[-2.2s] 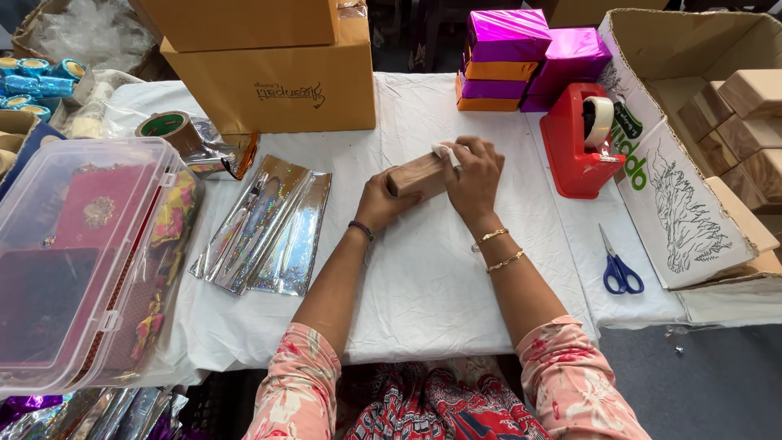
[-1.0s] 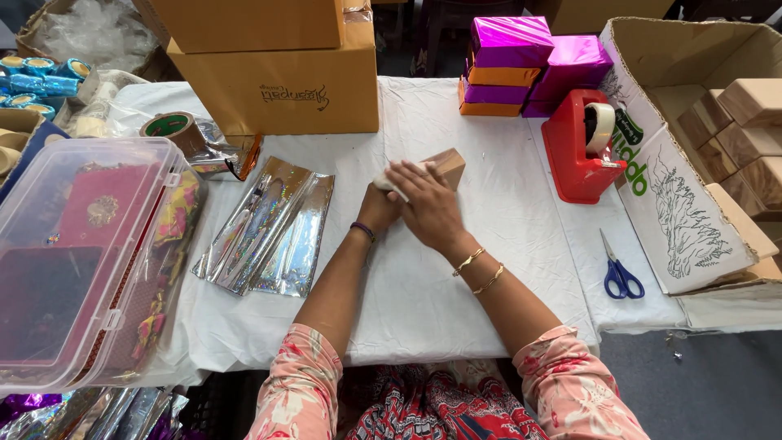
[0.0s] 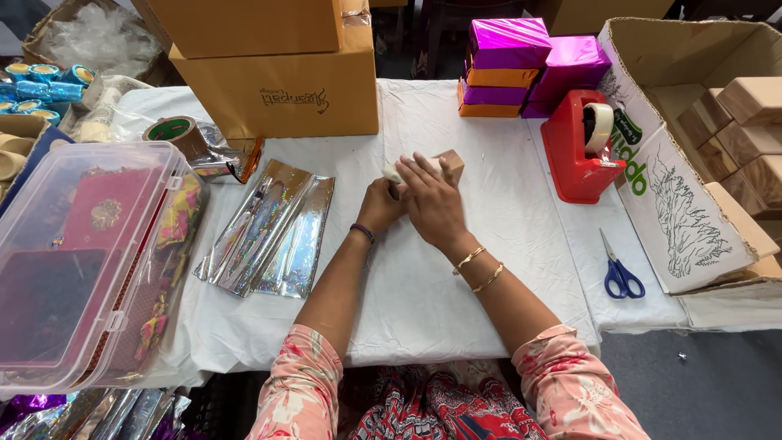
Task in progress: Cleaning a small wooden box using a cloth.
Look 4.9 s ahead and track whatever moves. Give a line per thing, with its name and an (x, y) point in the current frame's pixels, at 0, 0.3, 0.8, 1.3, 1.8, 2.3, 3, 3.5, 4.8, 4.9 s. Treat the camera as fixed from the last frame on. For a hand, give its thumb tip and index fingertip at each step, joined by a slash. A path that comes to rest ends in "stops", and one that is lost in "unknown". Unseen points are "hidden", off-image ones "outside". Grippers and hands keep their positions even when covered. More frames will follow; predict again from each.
small white cloth: (397, 172) (437, 153) (438, 151) (449, 149) (428, 156) (413, 162) (417, 166) (419, 163) (415, 161) (434, 153)
right hand: (411, 180)/(405, 160) (437, 162)/(435, 146) (437, 162)/(435, 147) (449, 156)/(448, 143) (432, 166)/(427, 149) (424, 170)/(418, 151) (423, 176)/(417, 156) (424, 172)/(419, 154) (427, 172)/(419, 154) (437, 167)/(432, 149)

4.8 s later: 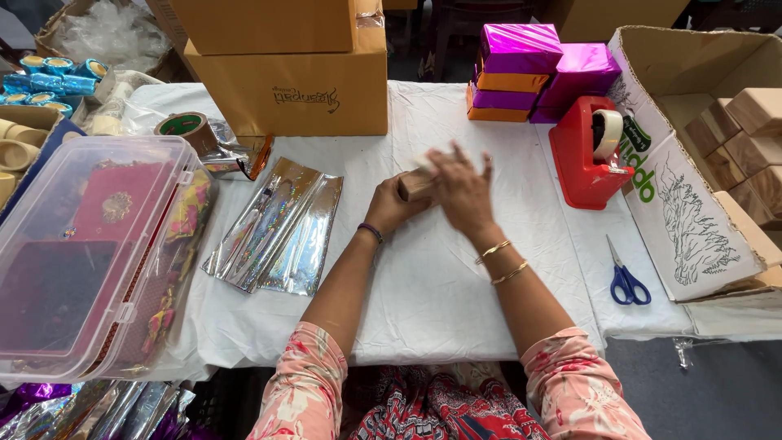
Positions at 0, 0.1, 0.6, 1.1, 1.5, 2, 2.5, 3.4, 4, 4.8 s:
small white cloth: (423, 163) (442, 155) (441, 154) (408, 171) (403, 173) (406, 174) (427, 159) (400, 173) (446, 153) (403, 175)
right hand: (435, 173)/(427, 155) (444, 168)/(440, 151) (446, 164)/(442, 148) (416, 183)/(409, 163) (415, 183)/(409, 163) (420, 179)/(415, 160) (437, 169)/(434, 151) (417, 180)/(409, 162) (451, 161)/(447, 146) (421, 180)/(414, 160)

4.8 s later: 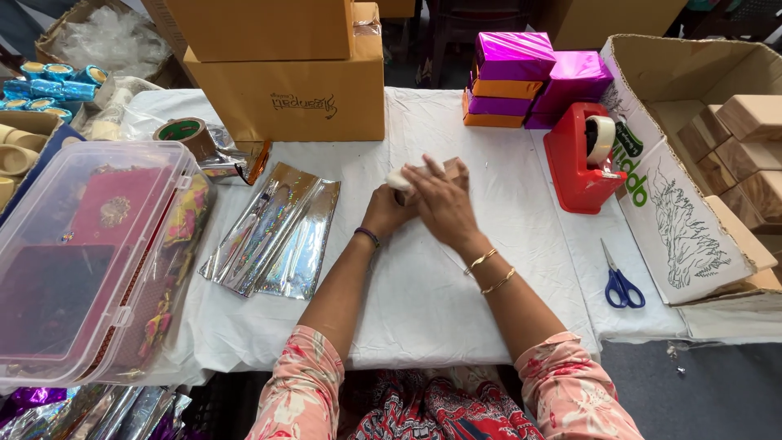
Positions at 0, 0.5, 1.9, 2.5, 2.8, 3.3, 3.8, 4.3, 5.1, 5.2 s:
small white cloth: (400, 180) (404, 177) (390, 188) (436, 160) (406, 178) (410, 175) (436, 166) (436, 183) (438, 179) (416, 187)
left hand: (426, 207)/(415, 193) (426, 207)/(416, 189) (423, 205)/(414, 191) (427, 208)/(419, 186) (427, 209)/(417, 190) (425, 204)/(416, 183) (429, 196)/(400, 164) (423, 230)/(403, 157) (420, 232)/(410, 166) (419, 227)/(409, 166)
right hand: (417, 184)/(411, 165) (423, 183)/(411, 167) (411, 189)/(400, 174) (438, 170)/(434, 155) (427, 184)/(417, 169) (427, 180)/(420, 164) (443, 169)/(444, 159) (428, 191)/(430, 180) (436, 184)/(434, 169) (417, 199)/(414, 179)

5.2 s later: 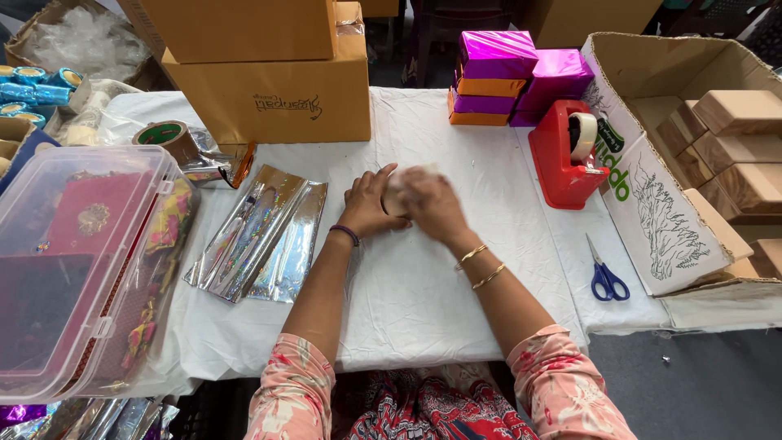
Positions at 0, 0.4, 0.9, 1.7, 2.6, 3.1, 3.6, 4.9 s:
small white cloth: (401, 186) (421, 176) (397, 184) (420, 173) (414, 176) (401, 177) (440, 153) (422, 171)
left hand: (405, 225)/(394, 164) (407, 231)/(393, 160) (401, 227)/(384, 154) (403, 229)/(386, 155) (403, 230)/(390, 158) (403, 225)/(384, 153) (415, 191)/(401, 178) (411, 218)/(403, 198)
right hand: (402, 198)/(399, 178) (411, 189)/(406, 175) (398, 199)/(393, 180) (412, 187)/(411, 170) (410, 187)/(410, 168) (394, 199)/(390, 179) (441, 158)/(442, 148) (416, 177)/(414, 173)

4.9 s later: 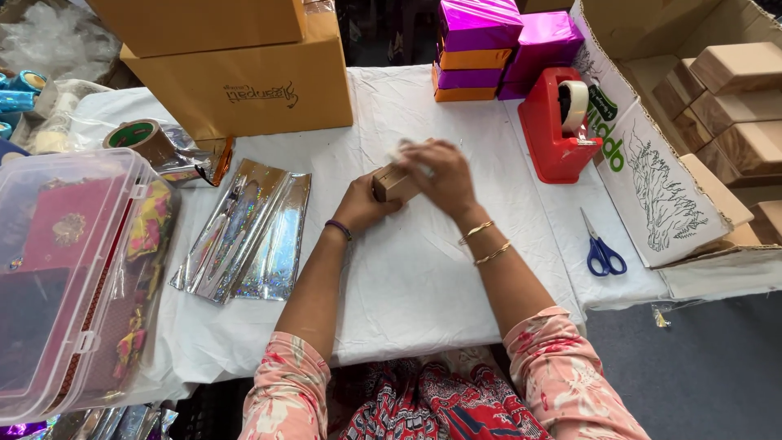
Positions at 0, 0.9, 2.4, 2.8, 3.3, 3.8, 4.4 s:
small hinged wooden box: (403, 178) (397, 177) (408, 178) (404, 162) (407, 166) (410, 170) (401, 163)
small white cloth: (409, 156) (401, 168) (436, 151) (437, 166) (435, 135) (440, 137) (437, 148)
left hand: (402, 205)/(393, 185) (399, 201)/(393, 171) (404, 205)/(399, 170) (399, 188)/(393, 155) (390, 173)/(390, 154) (400, 188)/(390, 157) (401, 194)/(377, 144)
right hand: (403, 163)/(401, 158) (405, 173)/(399, 160) (426, 146)/(429, 142) (449, 135)/(430, 132) (425, 163)/(425, 125) (426, 177)/(429, 122) (415, 192)/(426, 125)

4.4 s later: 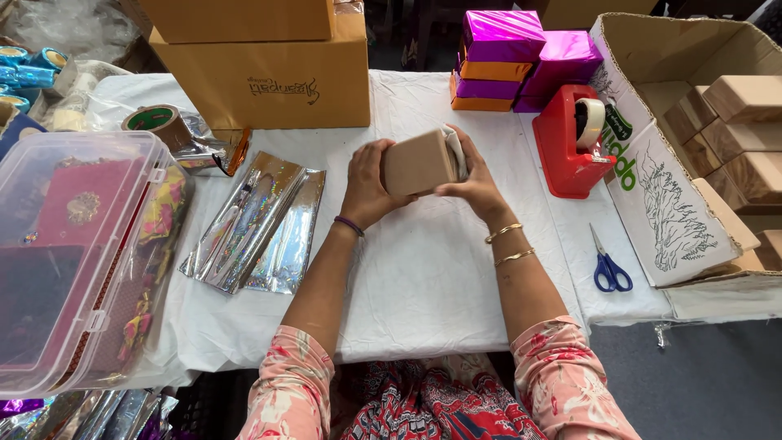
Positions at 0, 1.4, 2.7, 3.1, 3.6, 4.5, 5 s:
small hinged wooden box: (418, 165) (390, 162) (412, 181) (414, 184) (412, 179) (405, 175) (429, 190)
small white cloth: (455, 152) (464, 149) (408, 183) (407, 185) (422, 172) (455, 143) (444, 165)
left hand: (415, 196)/(395, 145) (358, 147)/(368, 157) (395, 157)/(399, 168) (397, 158)/(400, 169) (393, 157)/(397, 170) (369, 152)/(386, 151) (408, 159)/(410, 169)
right hand: (431, 194)/(444, 129) (465, 143)/(455, 137) (408, 183)/(404, 172) (406, 183)/(403, 172) (408, 183)/(404, 176) (453, 146)/(454, 131) (442, 165)/(447, 157)

